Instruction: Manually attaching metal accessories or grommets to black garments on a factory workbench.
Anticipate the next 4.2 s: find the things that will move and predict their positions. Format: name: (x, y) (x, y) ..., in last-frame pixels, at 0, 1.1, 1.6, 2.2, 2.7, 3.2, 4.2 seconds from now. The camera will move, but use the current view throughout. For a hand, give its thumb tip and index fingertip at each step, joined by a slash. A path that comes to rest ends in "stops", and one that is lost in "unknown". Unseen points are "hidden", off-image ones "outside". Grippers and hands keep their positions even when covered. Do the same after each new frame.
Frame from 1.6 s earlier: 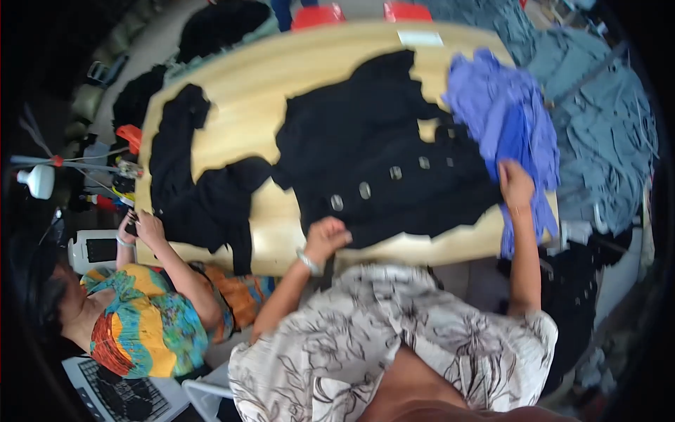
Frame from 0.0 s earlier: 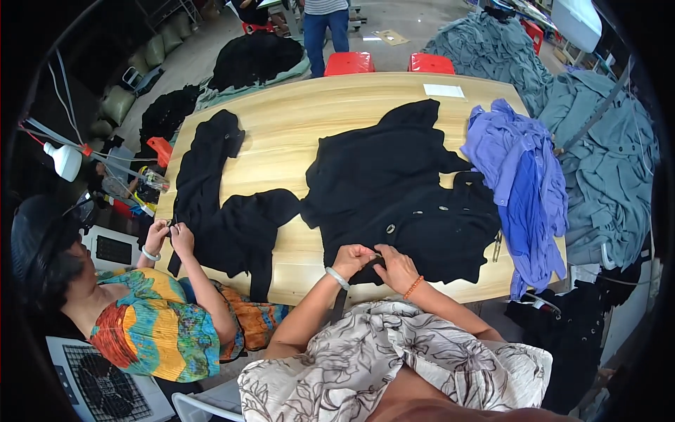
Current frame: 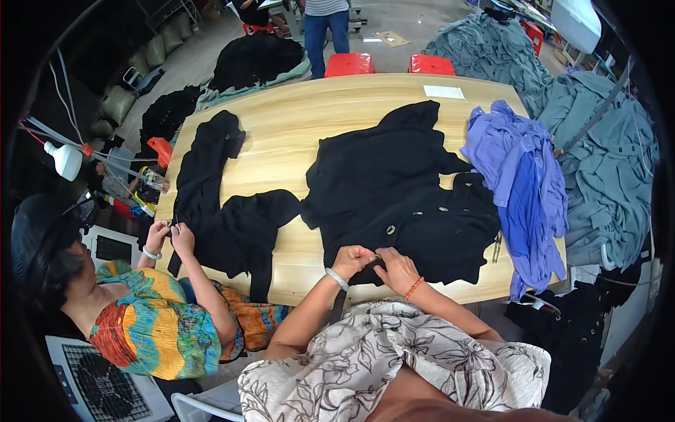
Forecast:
black buttoned cardigan: (406, 227) (411, 236) (420, 229) (418, 227) (417, 234) (417, 241) (423, 232)
left hand: (374, 258)/(374, 257) (370, 264)/(374, 262) (379, 247)/(382, 240) (395, 250)/(395, 249) (390, 262)/(394, 254) (384, 265)/(386, 262) (412, 252)/(413, 251)
right hand: (378, 268)/(380, 258) (390, 270)/(383, 265) (406, 264)/(404, 263) (400, 263)/(403, 251) (402, 265)/(400, 255) (403, 272)/(397, 267) (419, 266)/(423, 248)

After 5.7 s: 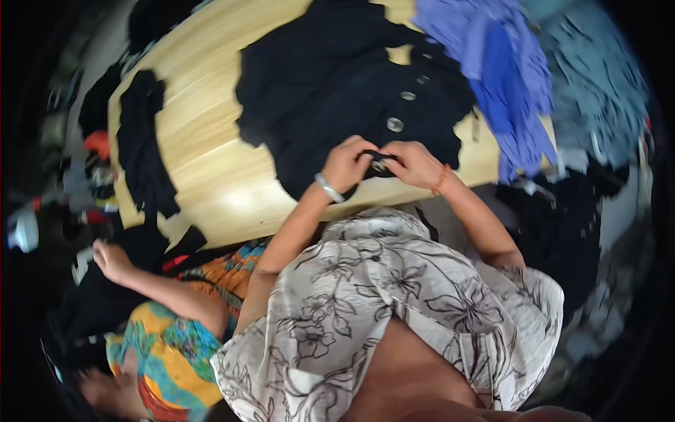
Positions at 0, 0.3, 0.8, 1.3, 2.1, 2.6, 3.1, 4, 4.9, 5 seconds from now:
black buttoned cardigan: (380, 127) (386, 127) (393, 129) (383, 124) (384, 118) (392, 119) (403, 121) stops
left hand: (369, 156)/(373, 152) (365, 148)/(361, 140) (395, 126)/(395, 122) (400, 134)/(401, 135) (387, 146)/(396, 141) (389, 147)/(380, 140) (406, 126)/(405, 113) (410, 145)/(412, 129) (399, 132)/(398, 127) (399, 130)/(393, 124)
right hand: (388, 161)/(382, 153) (418, 163)/(420, 157) (412, 152)/(413, 145) (411, 150)/(410, 129) (411, 155)/(401, 148) (439, 158)/(440, 152) (432, 139)/(432, 132) (422, 146)/(421, 132) (423, 149)/(429, 144) (436, 144)/(440, 138)

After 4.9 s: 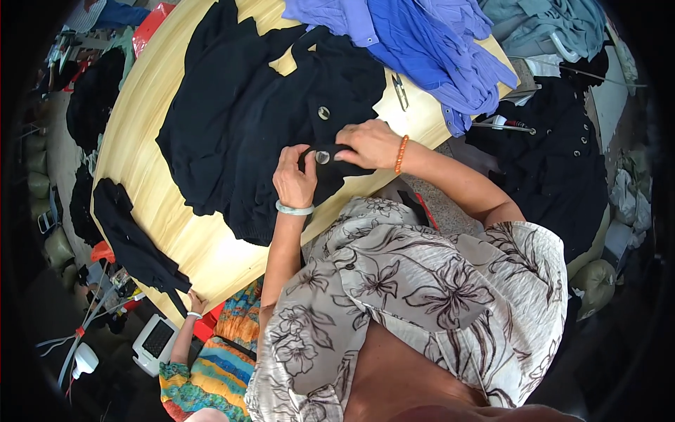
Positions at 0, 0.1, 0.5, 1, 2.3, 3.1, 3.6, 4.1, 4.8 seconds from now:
black buttoned cardigan: (311, 137) (310, 137) (313, 130) (310, 127) (313, 154) (327, 136) (561, 176) (609, 293) (577, 286)
left hand: (310, 152)/(306, 149) (308, 151)/(299, 149) (317, 107)/(314, 101) (334, 115)/(332, 112) (346, 188)/(319, 158) (317, 228)/(319, 214) (417, 159)/(413, 129) (428, 136)/(438, 124) (448, 145)/(457, 135)
right hand: (340, 158)/(346, 146) (353, 143)/(357, 133) (351, 127)/(352, 119) (351, 126)/(342, 110) (407, 106)/(413, 115) (362, 167)/(345, 110) (546, 177)/(565, 160) (625, 326)/(628, 324) (620, 286)/(616, 295)

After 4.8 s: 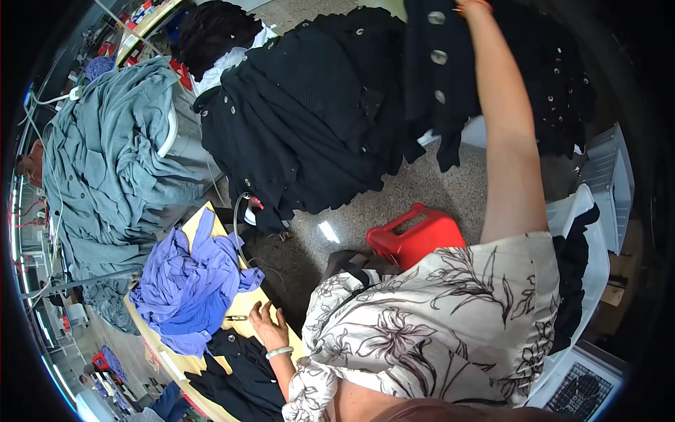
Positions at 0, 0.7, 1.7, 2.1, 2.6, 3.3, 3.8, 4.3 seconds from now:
black buttoned cardigan: (243, 380) (243, 380) (243, 380) (281, 405) (275, 392) (268, 403) (262, 421) (265, 412)
left hand: (278, 312)/(269, 304) (300, 345)/(289, 342) (315, 408)/(309, 411) (325, 403)/(319, 407) (314, 401)/(312, 400) (293, 400)/(301, 400) (300, 418)/(302, 420) (312, 409)/(314, 412)
right hand: outside (282, 151)/(272, 133) (264, 394)/(258, 403) (273, 389)/(267, 387) (258, 342)/(253, 333) (224, 368)/(221, 363) (212, 393)/(208, 397) (272, 387)/(266, 385)

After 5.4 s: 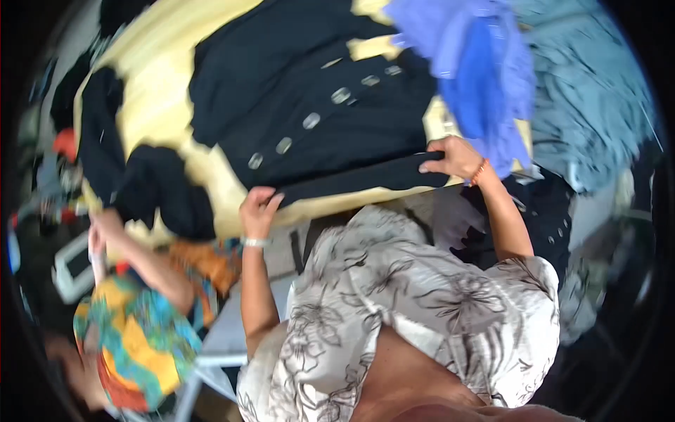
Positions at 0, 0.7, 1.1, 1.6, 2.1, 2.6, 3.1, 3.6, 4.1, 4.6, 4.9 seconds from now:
black buttoned cardigan: (322, 121) (327, 119) (313, 128) (312, 127) (320, 117) (316, 115) (323, 109) (316, 109) (322, 111) (317, 115) (316, 111)
left hand: (279, 198)/(272, 196) (273, 200)/(270, 196) (283, 195)/(281, 191) (261, 167)/(257, 160) (267, 172)/(266, 169) (272, 190)/(268, 174) (260, 181)/(261, 176) (255, 183)/(255, 180) (282, 157)/(282, 149) stops
right hand: (413, 177)/(419, 163) (283, 201)/(279, 191) (291, 199)/(291, 191) (287, 194)/(287, 186) (277, 183)/(274, 170) (277, 185)/(275, 171) (278, 181)/(271, 178) (288, 179)/(288, 175) (293, 169)/(296, 169) stops

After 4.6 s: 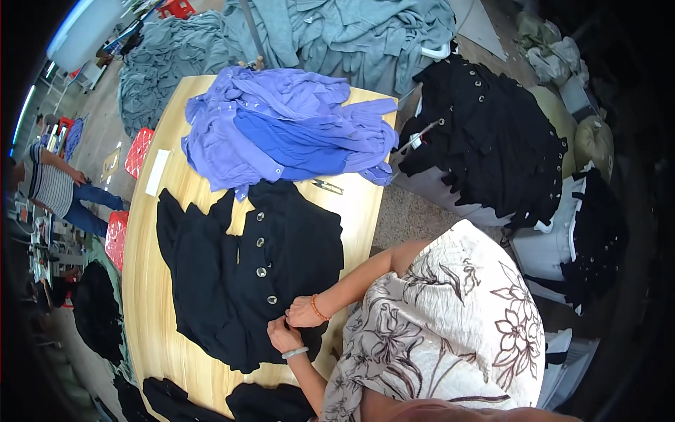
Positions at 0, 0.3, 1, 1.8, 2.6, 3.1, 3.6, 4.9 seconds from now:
left hand: (288, 319)/(284, 316) (285, 319)/(284, 319) (296, 329)/(285, 320) (294, 328)/(295, 326) (283, 297)/(277, 292) (286, 292)/(284, 293) (293, 299)/(285, 293) (280, 276)/(273, 268)
right hand: (300, 322)/(300, 318) (298, 325)/(298, 320) (297, 323)/(295, 318) (315, 322)/(309, 322) (303, 293)/(301, 291) (296, 290)/(287, 287) (295, 294)/(292, 288) (302, 263)/(300, 262)

